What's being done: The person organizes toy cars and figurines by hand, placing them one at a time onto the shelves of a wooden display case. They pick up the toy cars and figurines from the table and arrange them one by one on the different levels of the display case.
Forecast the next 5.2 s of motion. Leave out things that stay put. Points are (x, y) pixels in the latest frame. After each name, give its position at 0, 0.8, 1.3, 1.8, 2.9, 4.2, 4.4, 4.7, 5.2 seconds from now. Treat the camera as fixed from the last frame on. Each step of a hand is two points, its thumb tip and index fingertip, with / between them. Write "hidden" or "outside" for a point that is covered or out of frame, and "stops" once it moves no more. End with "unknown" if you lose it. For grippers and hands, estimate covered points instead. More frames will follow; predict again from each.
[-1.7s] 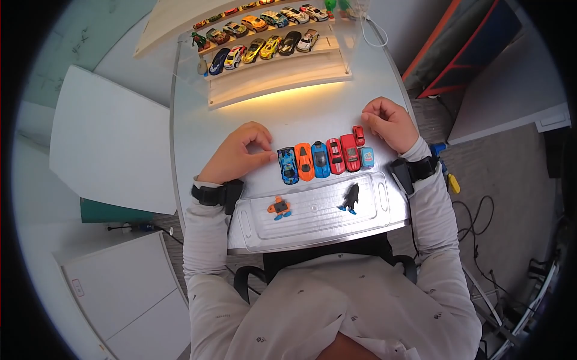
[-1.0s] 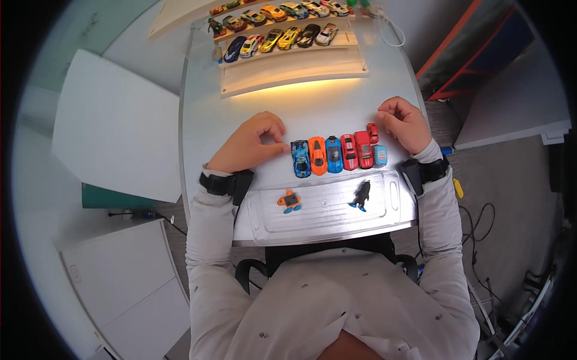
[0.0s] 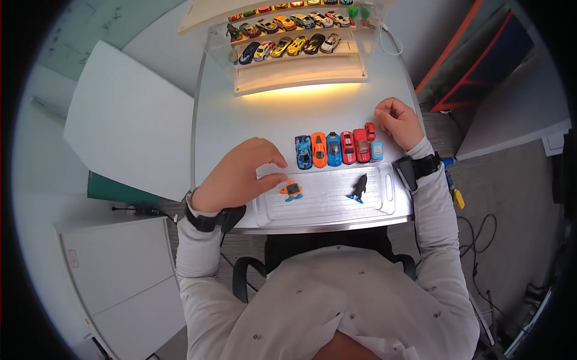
black and gray figurine with blue feet: (359, 188) hidden hidden hidden (367, 199) (353, 78) (353, 76) (350, 43) (350, 37)
left hand: (281, 180)/(280, 167) (346, 194)/(364, 183) (362, 196)/(389, 184) (358, 199)/(379, 186) (361, 195)/(368, 186) (351, 78)/(354, 62) (355, 76)/(355, 63) (353, 44)/(347, 35) (352, 35)/(346, 28)
right hand: (376, 113)/(376, 113) (377, 113)/(377, 112) (377, 113)/(377, 113) (377, 112)/(377, 112) (378, 111)/(377, 112) (355, 89)/(359, 91) (355, 86)/(357, 85) (356, 91)/(355, 92) (356, 93)/(355, 92)

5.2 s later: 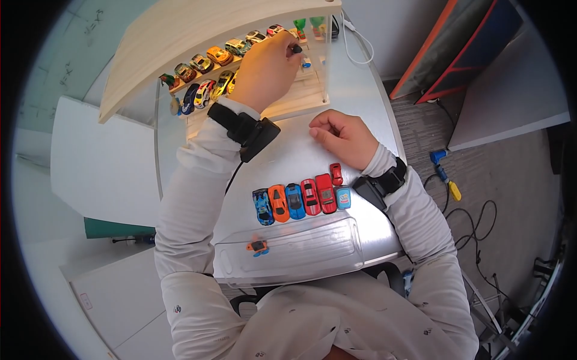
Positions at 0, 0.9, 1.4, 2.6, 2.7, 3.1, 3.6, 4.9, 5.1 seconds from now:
blue patterned toy car: (263, 206) (263, 206) (263, 206) (263, 206) (263, 206) (263, 206) (263, 206) (252, 197) (242, 188)
tiny red toy car: (336, 175) (336, 175) (336, 175) (336, 175) (336, 175) (336, 175) (336, 175) (329, 172) (322, 169)
small light blue toy van: (343, 197) (343, 197) (343, 197) (343, 197) (343, 197) (343, 197) (343, 197) (338, 192) (331, 188)
left hand: (301, 55)/(292, 46) (299, 51)/(294, 39) (298, 51)/(292, 39) (198, 170)/(199, 166) (198, 176)/(200, 172) (207, 180)/(209, 175) (209, 181)/(210, 175) (248, 215)/(250, 183) (238, 205)/(239, 175)

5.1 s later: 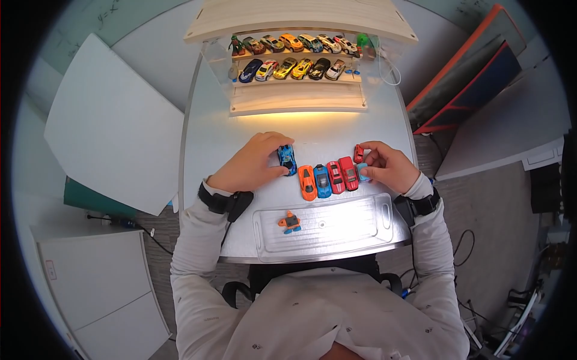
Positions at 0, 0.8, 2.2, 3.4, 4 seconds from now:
large red toy car: (349, 174) (339, 167) (290, 112) (251, 97) (252, 96)
tiny red toy car: (359, 154) hidden (342, 148) stops
small light blue toy van: (363, 172) (353, 166) stops
left hand: (283, 172)/(292, 143) (275, 153)/(276, 133) (262, 137)/(261, 132) (246, 131)/(241, 107) (246, 131)/(243, 105)
right hand: (363, 172)/(359, 149) (351, 185)/(336, 152) (294, 130)/(291, 104) (251, 108)/(255, 90) (252, 107)/(257, 90)

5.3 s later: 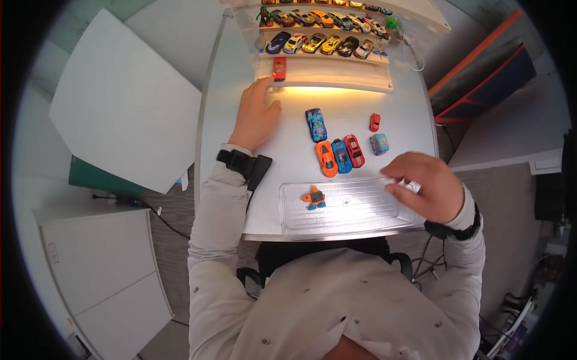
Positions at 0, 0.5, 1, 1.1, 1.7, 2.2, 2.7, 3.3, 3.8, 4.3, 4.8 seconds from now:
orange figurine with blue feet: (315, 197) (310, 198) (315, 207) (319, 208) (293, 99) (283, 90) (279, 87) (263, 66) stops
left hand: (275, 104)/(272, 79) (271, 102)/(270, 86) (268, 101)/(266, 89) (269, 99)/(267, 90) (289, 109)/(297, 95) (284, 102)/(281, 85) (275, 102)/(276, 86) (244, 97)/(249, 87) stops
right hand: (391, 189)/(385, 174) (331, 207)/(321, 194) (330, 211)/(322, 201) (331, 211)/(321, 197) (299, 111)/(295, 88) (284, 101)/(279, 76) (279, 93)/(280, 77) (262, 73)/(264, 59) stops

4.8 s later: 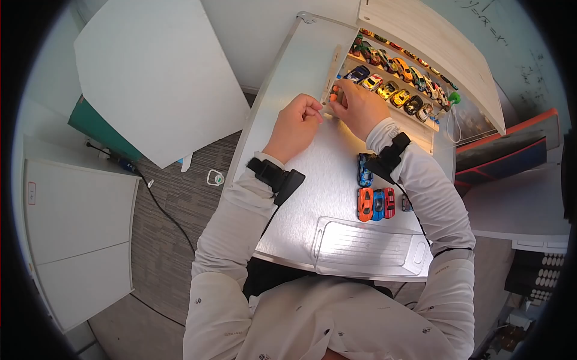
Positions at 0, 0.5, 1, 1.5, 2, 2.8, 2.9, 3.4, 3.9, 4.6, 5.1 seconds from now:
left hand: (308, 117)/(317, 109) (311, 117)/(317, 109) (310, 117)/(318, 110) (340, 122)/(336, 104) (346, 118)/(347, 95) (343, 115)/(344, 96) (343, 115)/(344, 96) (342, 115)/(343, 93) (337, 118)/(339, 97) (346, 114)/(343, 106) (347, 112)/(343, 104)
right hand: (335, 102)/(341, 86) (345, 108)/(350, 89) (408, 165)/(406, 152) (435, 187)/(430, 181) stops

